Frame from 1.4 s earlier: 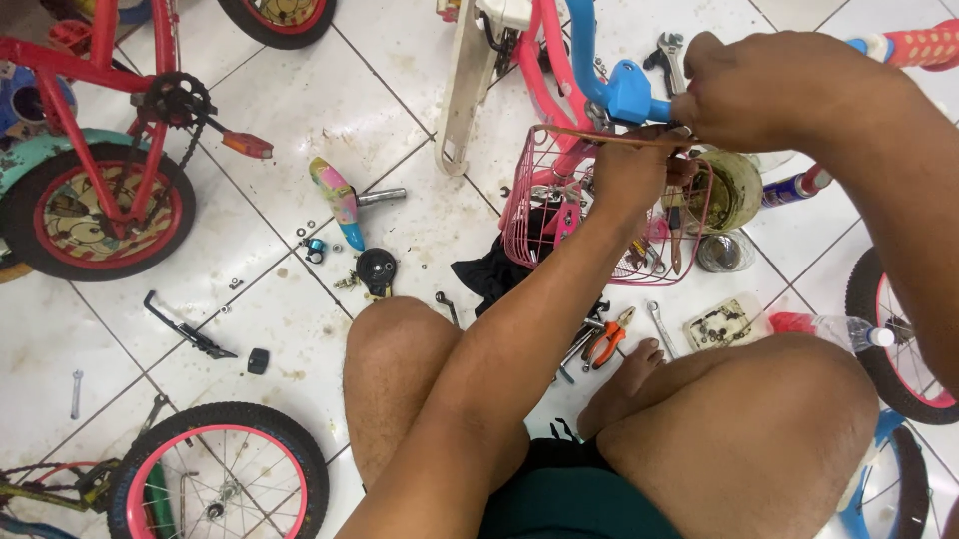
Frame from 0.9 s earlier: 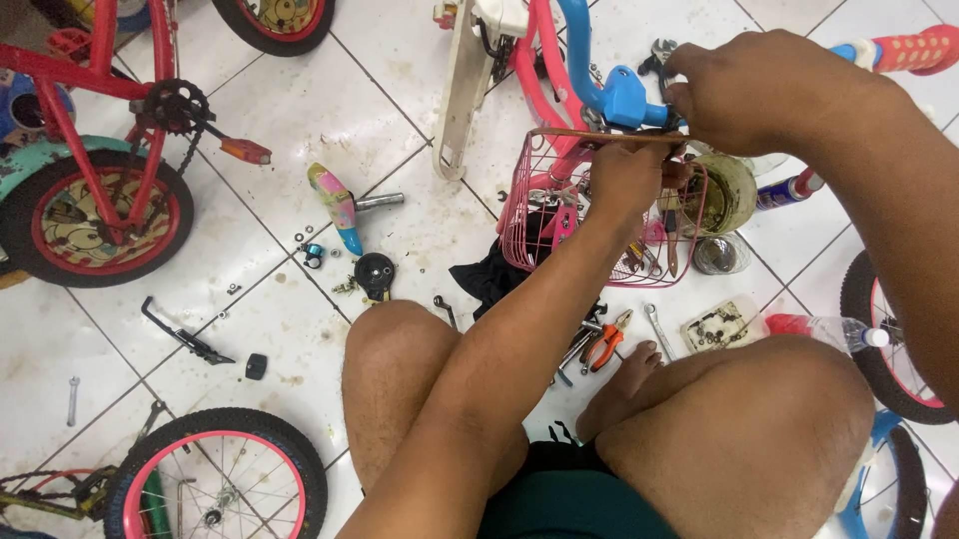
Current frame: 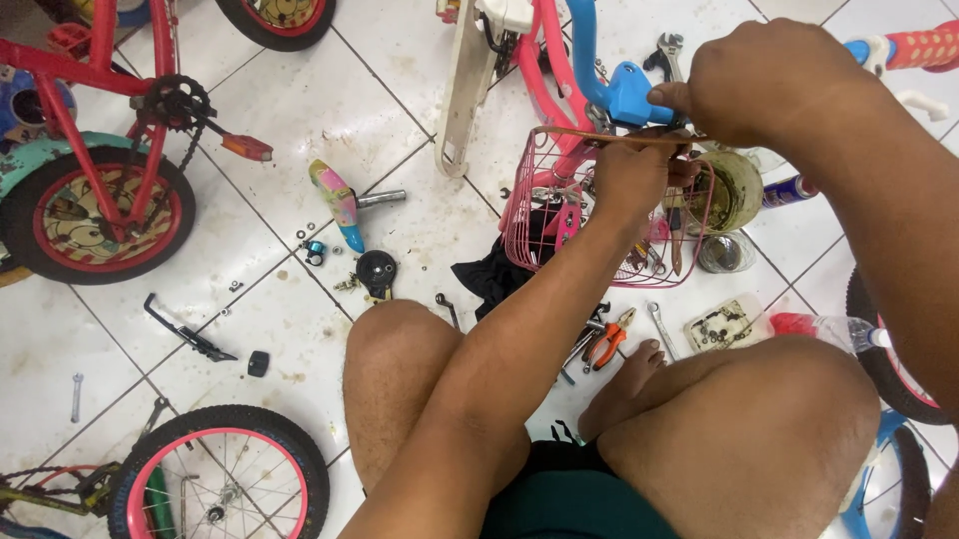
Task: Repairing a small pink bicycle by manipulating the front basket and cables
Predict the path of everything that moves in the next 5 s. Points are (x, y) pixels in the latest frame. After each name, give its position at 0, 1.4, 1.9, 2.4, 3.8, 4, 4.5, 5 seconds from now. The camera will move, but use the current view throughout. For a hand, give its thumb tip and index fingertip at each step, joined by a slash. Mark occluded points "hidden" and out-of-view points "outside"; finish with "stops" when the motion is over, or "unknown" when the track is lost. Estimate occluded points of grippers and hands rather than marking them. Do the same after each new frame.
red-handled screwdriver: hidden hidden hidden (722, 32) (720, 84) (714, 88) (706, 100) (680, 117)
right hand: (654, 95)/(720, 94) (677, 104)/(709, 104) (674, 94)/(715, 79) (717, 26)/(752, 40) (711, 104)/(717, 97) (713, 112)/(714, 99) (710, 113)/(725, 118) (681, 107)/(716, 105)

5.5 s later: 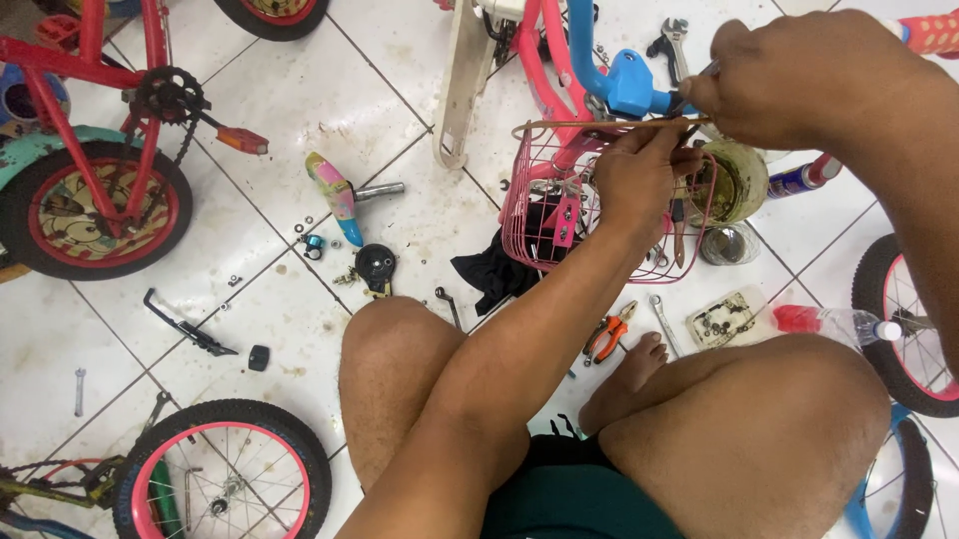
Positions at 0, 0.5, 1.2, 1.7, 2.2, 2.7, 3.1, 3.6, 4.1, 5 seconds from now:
right hand: (700, 83)/(754, 75) (693, 76)/(709, 54) (684, 101)/(734, 104) (660, 79)/(734, 85) (693, 81)/(724, 84) (690, 88)/(726, 67) (683, 89)/(722, 91) (678, 98)/(717, 74) (691, 77)/(714, 71) (681, 74)/(724, 72)

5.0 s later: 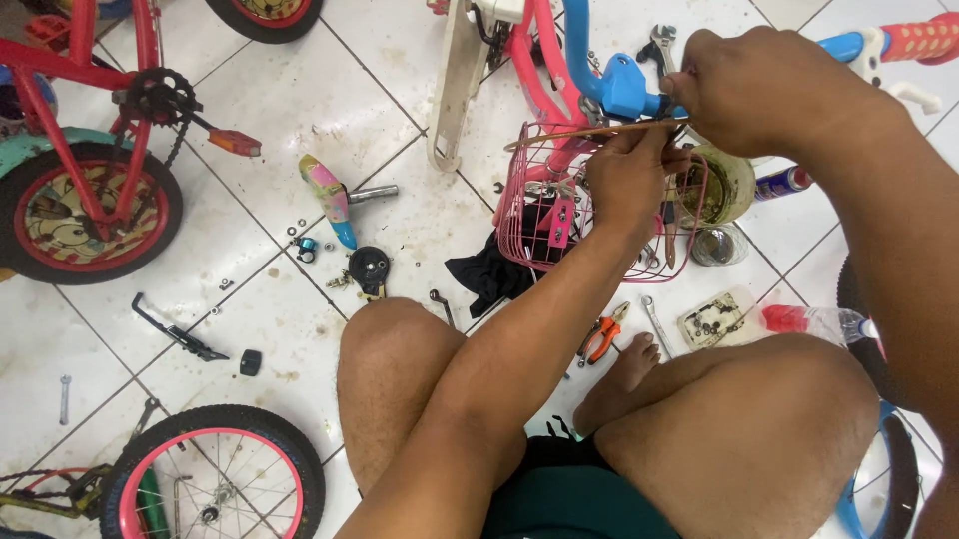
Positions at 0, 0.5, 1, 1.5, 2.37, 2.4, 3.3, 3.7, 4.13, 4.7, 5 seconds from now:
right hand: (671, 80)/(712, 78) (665, 79)/(711, 62) (653, 74)/(717, 98) (650, 79)/(716, 93) (667, 76)/(677, 49) (666, 77)/(679, 60) (671, 94)/(706, 74) (655, 71)/(720, 96) (653, 71)/(717, 94) (680, 98)/(724, 93) (652, 88)/(726, 117)

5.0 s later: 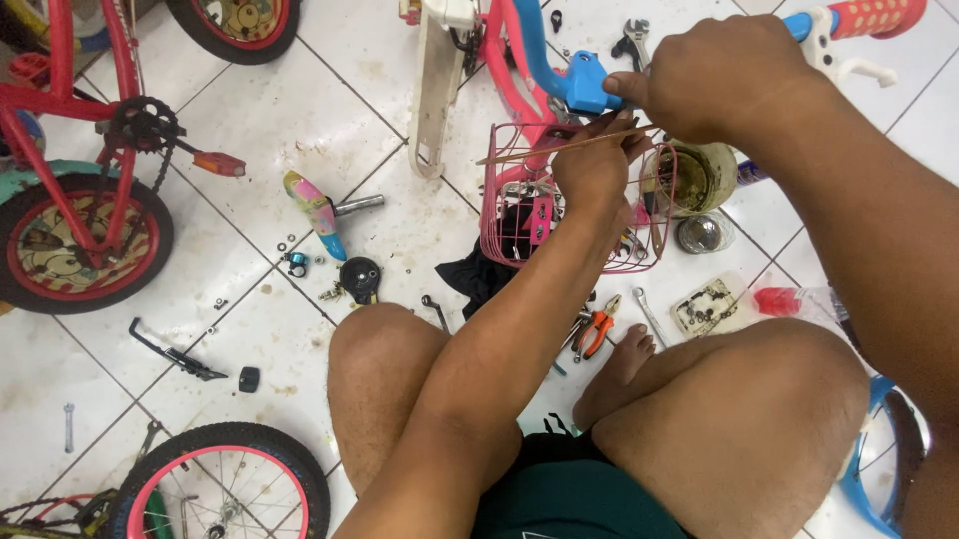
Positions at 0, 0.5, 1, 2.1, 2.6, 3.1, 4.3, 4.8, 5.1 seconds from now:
small pink bicycle with blue handlebar: (583, 84) (583, 82) (589, 83) (584, 84) (587, 80) (587, 79) (610, 85) (602, 84) (599, 81)
left hand: (634, 113)/(628, 112) (632, 114)/(630, 114) (633, 110)/(629, 114) (632, 110)/(627, 109) (629, 113)/(627, 113) (628, 111)/(627, 108) (628, 126)/(620, 131) (651, 139)/(641, 132) (634, 133)/(625, 131)
right hand: (613, 80)/(690, 103) (613, 65)/(680, 85) (618, 79)/(670, 53) (644, 98)/(667, 87) (629, 85)/(678, 63) (621, 72)/(674, 81) (658, 146)/(655, 144) (656, 140)/(655, 122) (652, 151)/(656, 133)

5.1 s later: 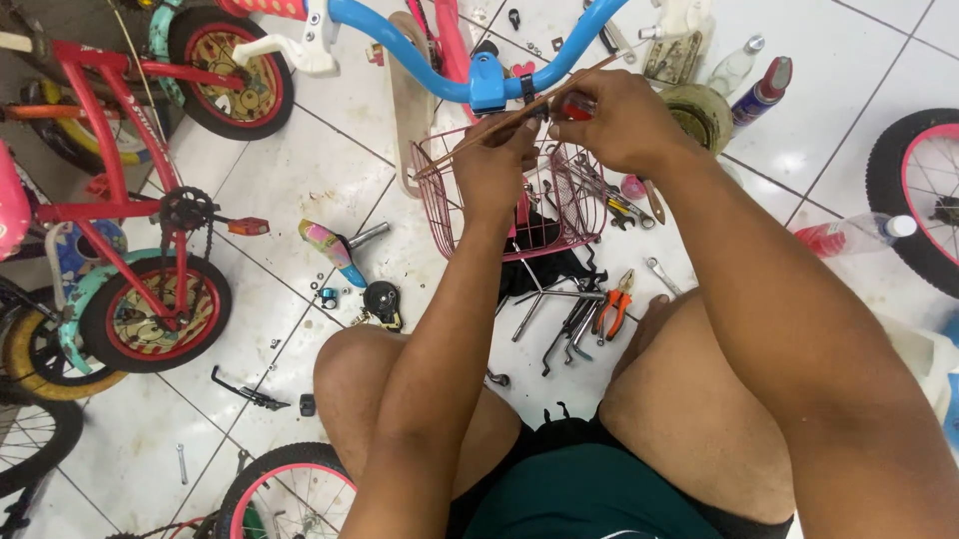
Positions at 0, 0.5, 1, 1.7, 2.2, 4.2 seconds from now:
pink wire basket: (506, 192) (515, 190) (526, 183) (525, 186) (526, 185) (513, 189)
red-handled screwdriver: (574, 108) (595, 155) (519, 71) (522, 87) hidden (609, 66)
left hand: (532, 120)/(528, 119) (535, 117)/(547, 111) (541, 118)/(556, 109) (541, 116)/(549, 113) (543, 118)/(548, 114) (533, 118)/(537, 114)
right hand: (556, 131)/(555, 114) (592, 174)/(584, 154) (521, 87)/(530, 68) (549, 87)/(542, 87) (526, 86)/(560, 67) (634, 30)/(655, 52)

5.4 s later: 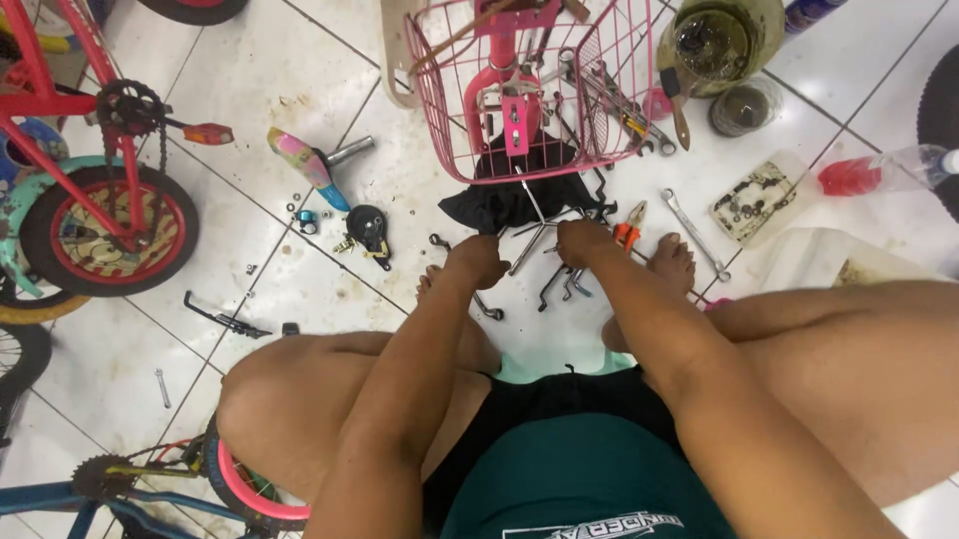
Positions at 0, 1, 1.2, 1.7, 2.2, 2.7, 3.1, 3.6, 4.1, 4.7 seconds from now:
pink wire basket: (527, 90) (527, 90) (527, 90) (527, 90) (527, 90) (527, 90) (527, 90) (508, 87) stops
small pink bicycle with blue handlebar: (502, 37) (502, 37) (502, 37) (502, 37) (502, 37) (502, 37) (502, 37) outside stops
black cloth: (520, 195) (523, 174) (514, 184) (498, 285) (584, 98) (572, 34) (644, 18) (608, 12) (612, 25) (613, 33)
left hand: (506, 263)/(492, 248) (502, 222)/(494, 214) (473, 189)/(459, 195) (507, 250)/(502, 243) (558, 153)/(550, 68) (559, 108)/(572, 8) (624, 163)/(574, 137) (584, 174)/(574, 183) (586, 169)/(567, 187) (583, 173)/(573, 182)
right hand: (561, 248)/(568, 243) (523, 245)/(529, 229) (520, 238)/(538, 225) (496, 242)/(504, 232) (556, 114)/(502, 120) (573, 74)/(536, 43) outside outside outside outside

